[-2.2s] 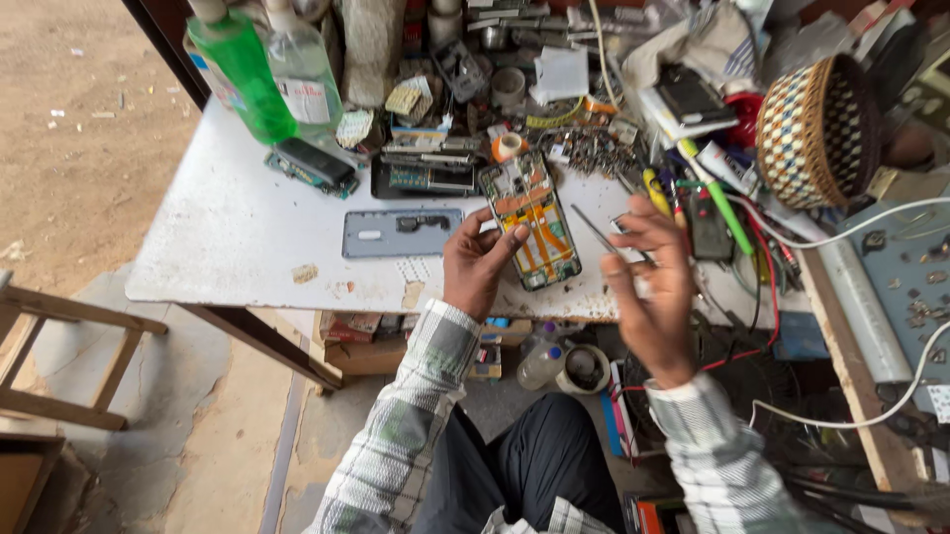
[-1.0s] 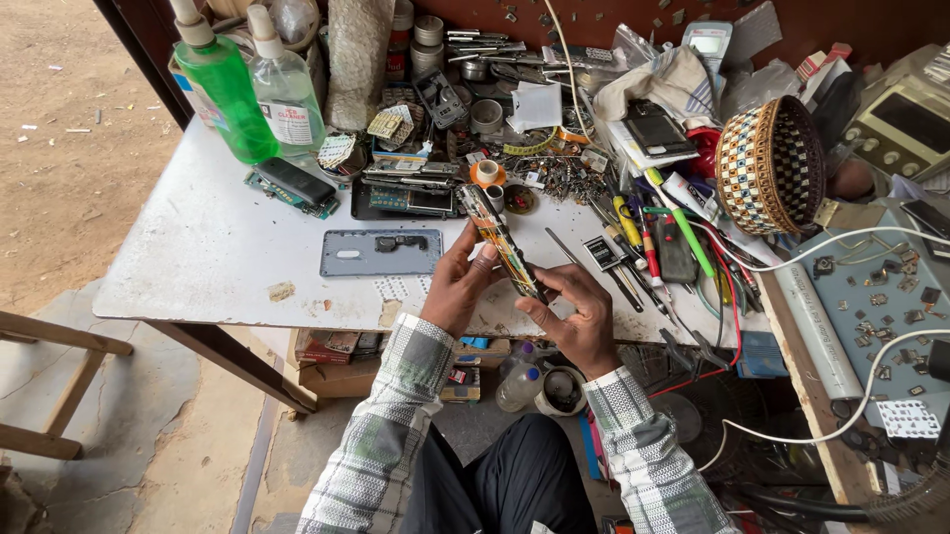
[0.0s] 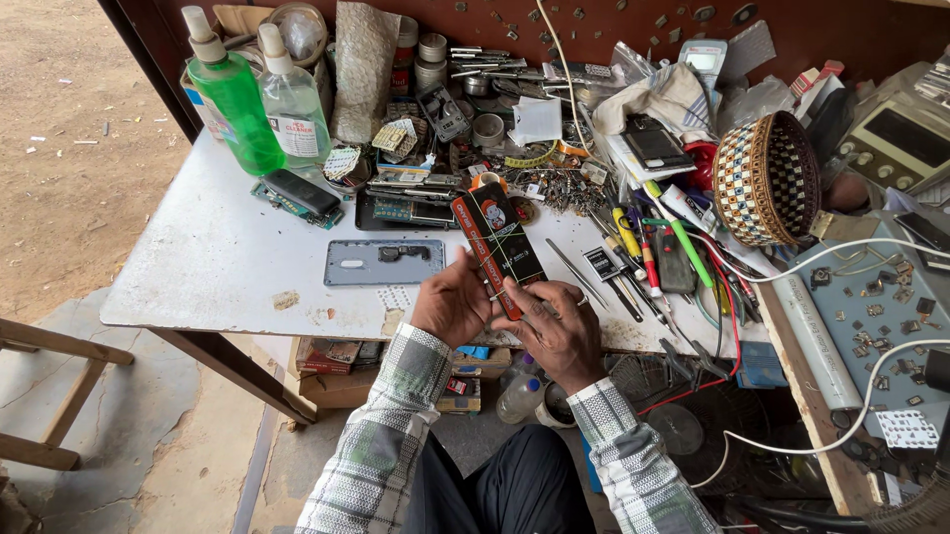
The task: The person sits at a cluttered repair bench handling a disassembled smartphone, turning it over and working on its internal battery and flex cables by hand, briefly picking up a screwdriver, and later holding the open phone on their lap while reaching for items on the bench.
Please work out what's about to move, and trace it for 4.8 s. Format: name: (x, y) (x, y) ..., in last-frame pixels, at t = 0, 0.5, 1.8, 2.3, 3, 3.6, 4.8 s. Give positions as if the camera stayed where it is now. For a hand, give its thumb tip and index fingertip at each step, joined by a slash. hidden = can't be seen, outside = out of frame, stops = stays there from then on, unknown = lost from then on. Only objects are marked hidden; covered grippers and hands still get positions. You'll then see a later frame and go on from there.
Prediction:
disassembled smartphone: (499, 249) (490, 247) (499, 240) (530, 250) (542, 273) (529, 269) (523, 266)
green rubber band: (497, 240) (485, 240) (498, 235) (530, 247) (544, 265) (530, 257) (524, 255)
left hand: (465, 253)/(499, 245) (484, 266)/(485, 245) (503, 265)/(500, 236) (519, 291)/(513, 242) (524, 281)/(528, 242) (516, 274)/(517, 244) (529, 285)/(520, 240)
right hand: (497, 329)/(509, 280) (543, 299)/(561, 263) (538, 282)/(552, 260) (509, 284)/(527, 256) (580, 254)/(562, 250) (559, 265)/(570, 244) (537, 247)/(542, 239)

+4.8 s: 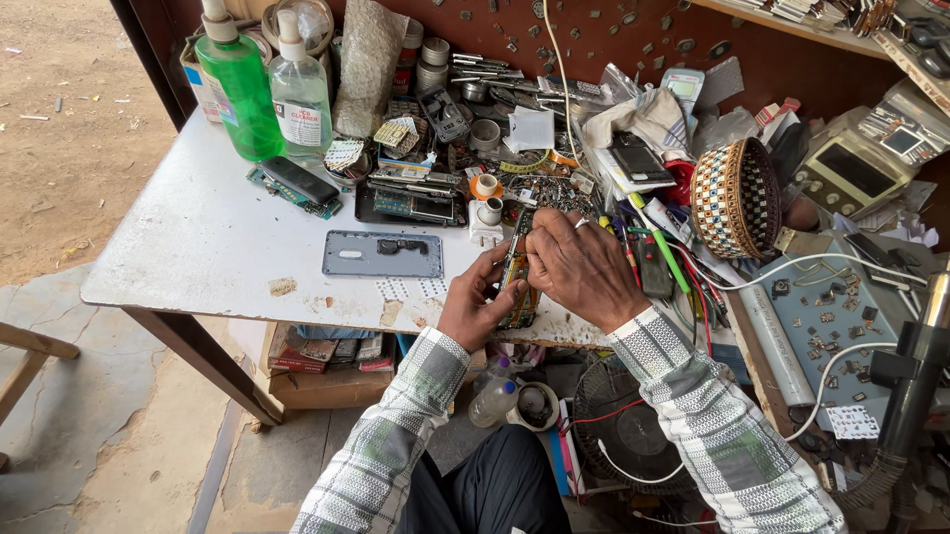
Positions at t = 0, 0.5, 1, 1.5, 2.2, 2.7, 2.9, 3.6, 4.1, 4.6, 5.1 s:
disassembled smartphone: (518, 267) (518, 267) (512, 264) (522, 259) (540, 267) (549, 280) (552, 281) (541, 280) (522, 269) (514, 264) (509, 261)
green rubber band: (520, 257) (518, 265) (514, 273) (514, 277) hidden hidden hidden hidden (524, 260) (529, 256) (519, 251)
left hand: (521, 287)/(513, 243) (518, 283)/(502, 226) (513, 286)/(477, 213) (516, 290)/(501, 239) (526, 315)/(528, 253) (522, 314)/(538, 262) (522, 314)/(541, 264) (521, 308)/(532, 262) (513, 289)/(513, 252) (505, 280)/(502, 245) (501, 275)/(498, 241)
right hand: (533, 249)/(540, 242) (525, 280)/(534, 265) (531, 284)/(538, 270) (524, 293)/(530, 272) (512, 347)/(514, 282) (574, 327)/(567, 248) (636, 300)/(579, 238) (687, 249)/(589, 226) (651, 241)/(573, 241) (584, 251)/(570, 259) (552, 254)/(550, 258)

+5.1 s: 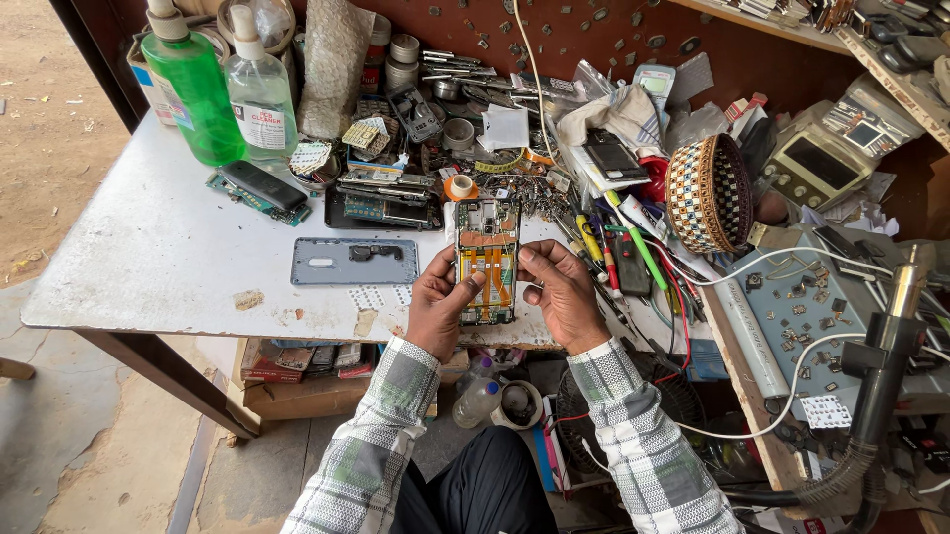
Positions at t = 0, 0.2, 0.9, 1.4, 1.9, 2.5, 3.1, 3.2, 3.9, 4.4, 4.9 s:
disassembled smartphone: (487, 263) (476, 255) (463, 250) (461, 250) (466, 253) (474, 255) (478, 259) (478, 260) (478, 258) (473, 256) (459, 252)
green rubber band: (497, 252) (477, 243) (480, 273) (479, 275) (477, 272) (484, 266) (492, 272) (492, 273) (496, 271) (498, 286) (472, 304)
left hand: (480, 277)/(475, 243) (472, 269)/(466, 238) (467, 268)/(445, 240) (466, 267)/(442, 235) (472, 270)/(451, 240) (477, 268)/(460, 238) (480, 272)/(463, 240) (481, 274)/(465, 240) (479, 270)/(462, 240) (472, 269)/(451, 238) (458, 265)/(435, 238)
right hand: (531, 254)/(529, 258) (535, 264)/(532, 260) (493, 293)/(499, 289) (495, 297)/(502, 294) (494, 298)/(500, 283) (504, 297)/(509, 285) (514, 299)/(519, 286) (512, 298)/(518, 286) (526, 298)/(527, 282) (528, 308)/(535, 301) (488, 328)/(494, 322)

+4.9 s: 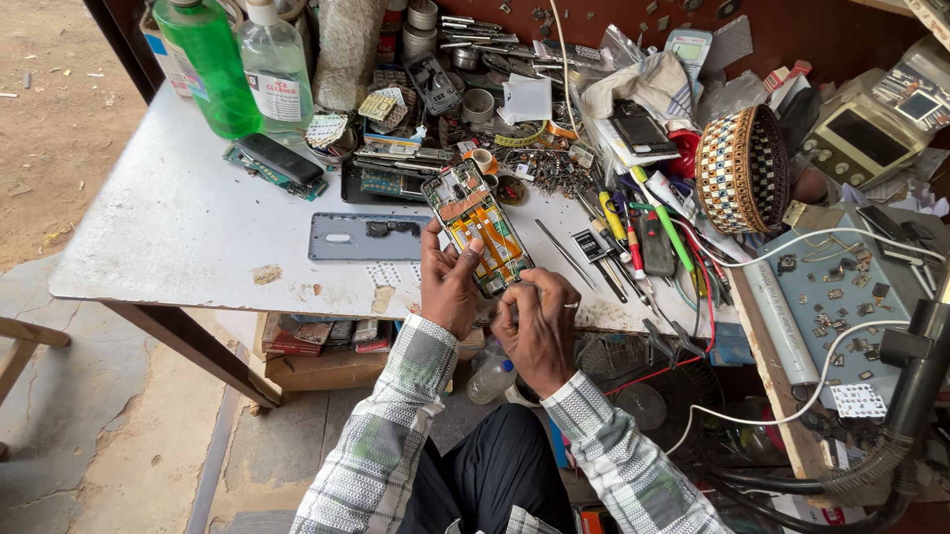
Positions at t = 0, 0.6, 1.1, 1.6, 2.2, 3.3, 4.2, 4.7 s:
disassembled smartphone: (478, 228) (472, 228) (480, 231) (478, 232) (479, 233) (514, 249) (516, 251) (521, 253)
green rubber band: (490, 282) (485, 284) (503, 283) (513, 279) (516, 278) (544, 216) (547, 216) (570, 176)
left hand: (476, 242)/(453, 213) (472, 237)/(445, 213) (475, 240)/(455, 214) (474, 239)/(453, 215) (477, 238)/(455, 216) (509, 257)/(500, 224) (512, 256)/(497, 213) (516, 259)/(502, 213)
right hand: (506, 306)/(513, 300) (496, 305)/(504, 306) (520, 299)/(527, 300) (545, 297)/(552, 301) (544, 289)/(548, 291) (559, 202)/(561, 202) (557, 210)/(572, 199) (579, 171)/(593, 157)

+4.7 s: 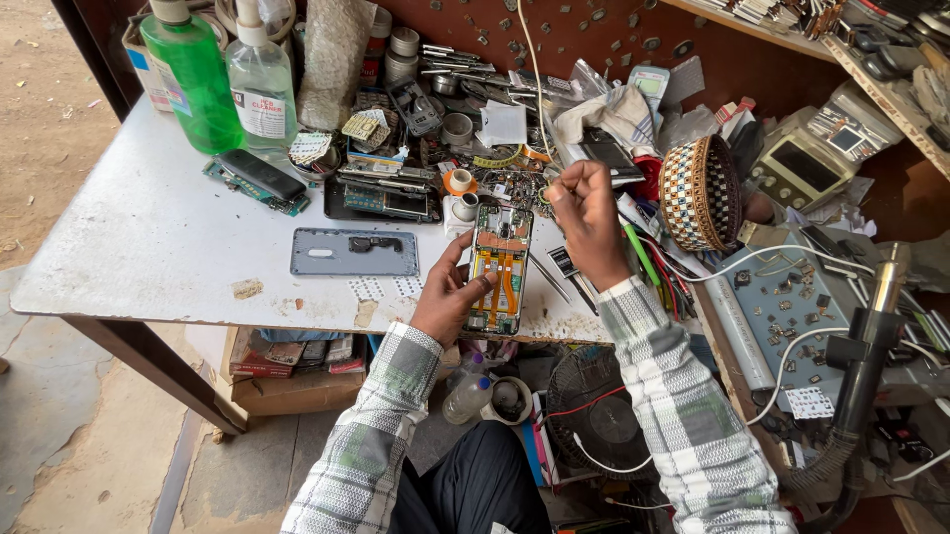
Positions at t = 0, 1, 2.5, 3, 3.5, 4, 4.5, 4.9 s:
disassembled smartphone: (499, 270) (494, 269) (506, 275) (512, 283) (507, 284) (503, 278) (489, 262) (482, 257)
green rubber band: (545, 197) (512, 234) (538, 234) (531, 214) (526, 203) (562, 196) (542, 237) (542, 237)
left hand: (494, 276)/(480, 232) (491, 274)/(476, 235) (502, 283)/(495, 241) (505, 292)/(508, 249) (502, 290)/(498, 247) (497, 284)/(488, 244) (456, 246)/(470, 233) (447, 248)/(459, 230)
right hand: (553, 193)/(565, 180) (526, 238)/(523, 226) (544, 236)/(546, 233) (535, 220)/(535, 222) (521, 198)/(521, 197) (567, 194)/(568, 189) (531, 304)/(539, 268) (526, 301)/(533, 265)

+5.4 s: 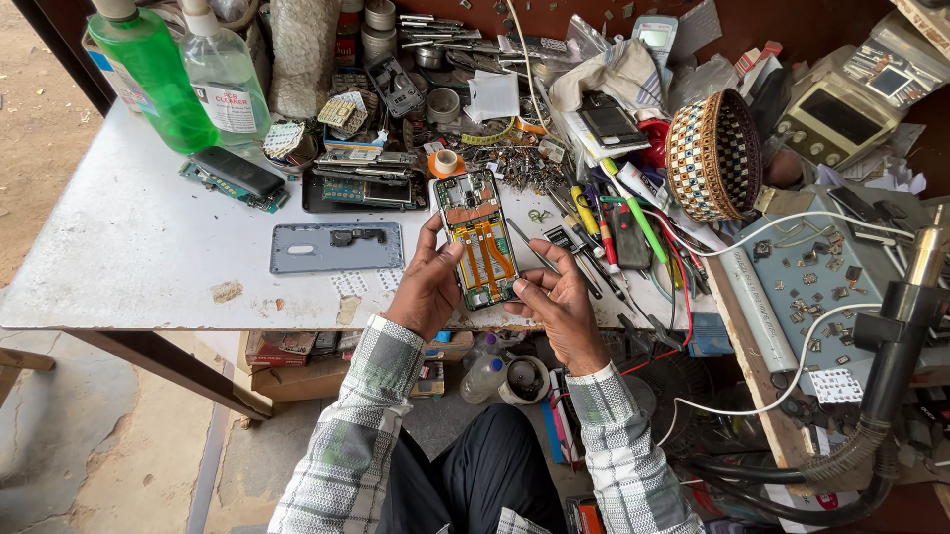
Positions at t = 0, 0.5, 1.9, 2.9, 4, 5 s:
disassembled smartphone: (478, 239) (479, 238) (491, 229) (521, 260) (564, 295) (565, 307)
left hand: (458, 249)/(450, 211) (476, 272)/(449, 207) (480, 259)/(469, 206) (533, 257)/(466, 179) (492, 231)/(495, 206) (483, 258)/(516, 237)
right hand: (519, 282)/(530, 245) (520, 281)/(535, 245) (496, 281)/(507, 230) (544, 321)/(536, 258) (600, 345)/(548, 289) (599, 354)/(548, 303)

